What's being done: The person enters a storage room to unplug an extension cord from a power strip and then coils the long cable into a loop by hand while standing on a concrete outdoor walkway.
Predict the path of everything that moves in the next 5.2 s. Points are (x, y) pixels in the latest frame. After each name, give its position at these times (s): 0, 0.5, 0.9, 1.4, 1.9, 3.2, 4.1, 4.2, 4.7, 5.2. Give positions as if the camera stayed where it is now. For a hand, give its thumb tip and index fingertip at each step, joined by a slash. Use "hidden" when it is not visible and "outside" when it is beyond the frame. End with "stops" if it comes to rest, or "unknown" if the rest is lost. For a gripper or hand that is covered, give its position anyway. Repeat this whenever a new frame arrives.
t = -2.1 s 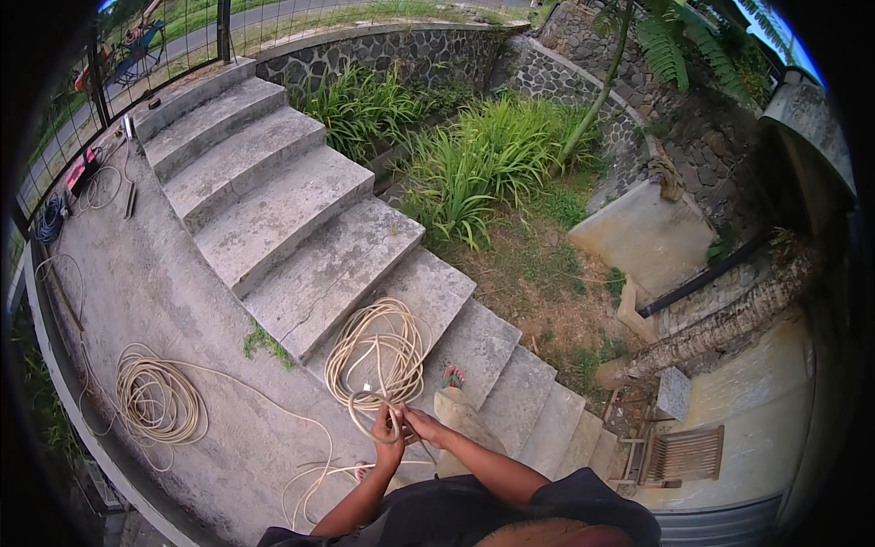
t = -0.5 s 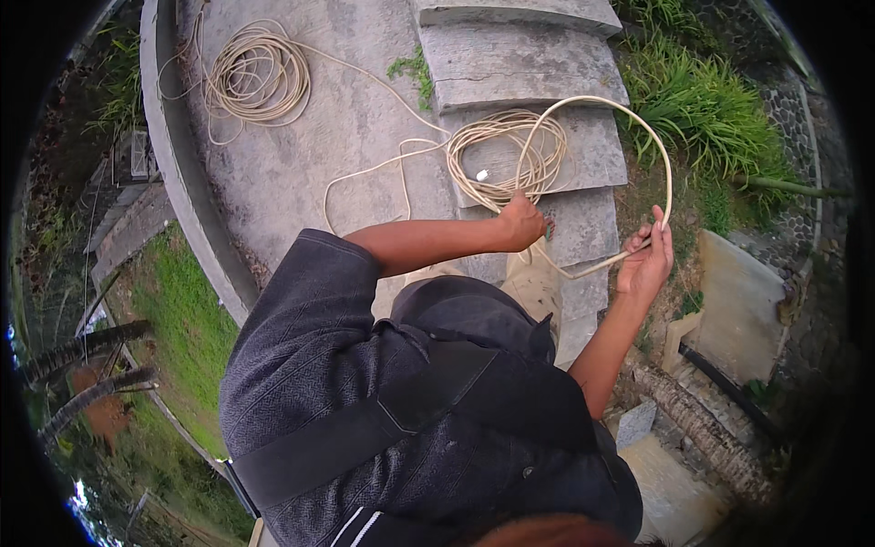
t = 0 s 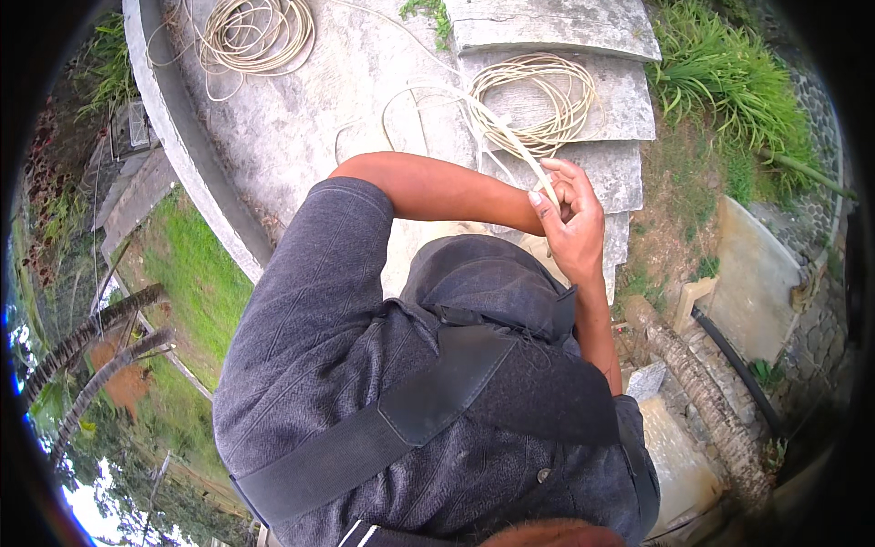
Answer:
beige cord with white plug: (526, 144) (519, 144) (520, 132) (570, 136) (580, 109) (537, 119) (527, 73) (522, 70) (526, 88) (505, 86)
left hand: (561, 197)/(565, 187) (545, 206)/(553, 199) (537, 217)/(545, 214) (497, 216)/(508, 204) (430, 203)/(434, 193) (406, 139)/(403, 124) outside outside (250, 34)/(230, 19) (232, 30)/(219, 13)
right hand: (539, 192)/(543, 175) (517, 199)/(523, 191) (524, 180)/(539, 134) (700, 200)/(694, 187) (700, 149)/(704, 142) (577, 108)/(573, 117) (521, 66)/(523, 55) (485, 63)/(492, 57) (450, 37)/(453, 46) (409, 41)/(412, 45)

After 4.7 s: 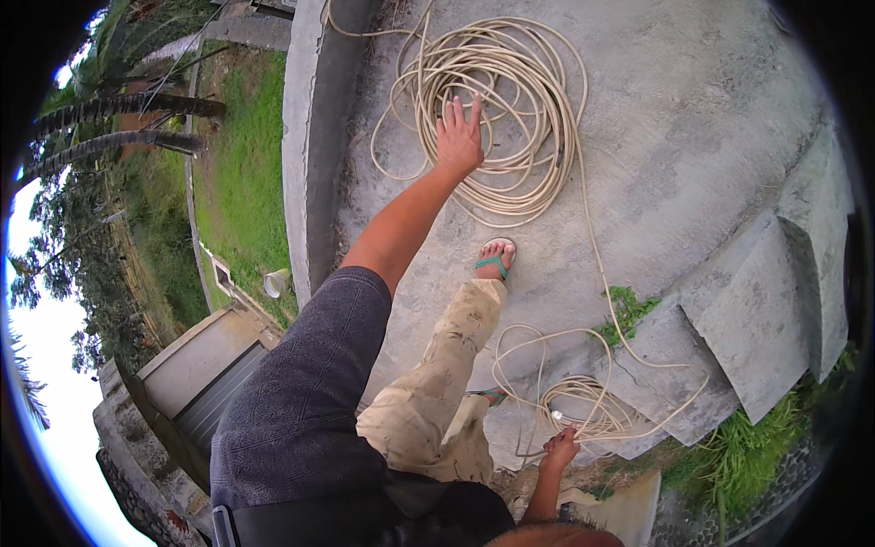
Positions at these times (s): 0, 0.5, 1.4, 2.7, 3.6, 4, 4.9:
large beige cable coil: (495, 118) (498, 126) (505, 180) (515, 530) outside outside (599, 406)
beige cord with white plug: (588, 413) (576, 416) (571, 398) (586, 406) stops
left hand: (476, 143)/(474, 93) (466, 82)/(473, 32) (459, 184)/(465, 172) (488, 423)/(530, 441) (539, 445)/(532, 435) (586, 450)/(595, 430) (539, 422)/(541, 412)
right hand: (574, 423)/(563, 436) (554, 401)/(549, 413) (553, 358)/(540, 350) outside outside outside (563, 408)/(563, 406)

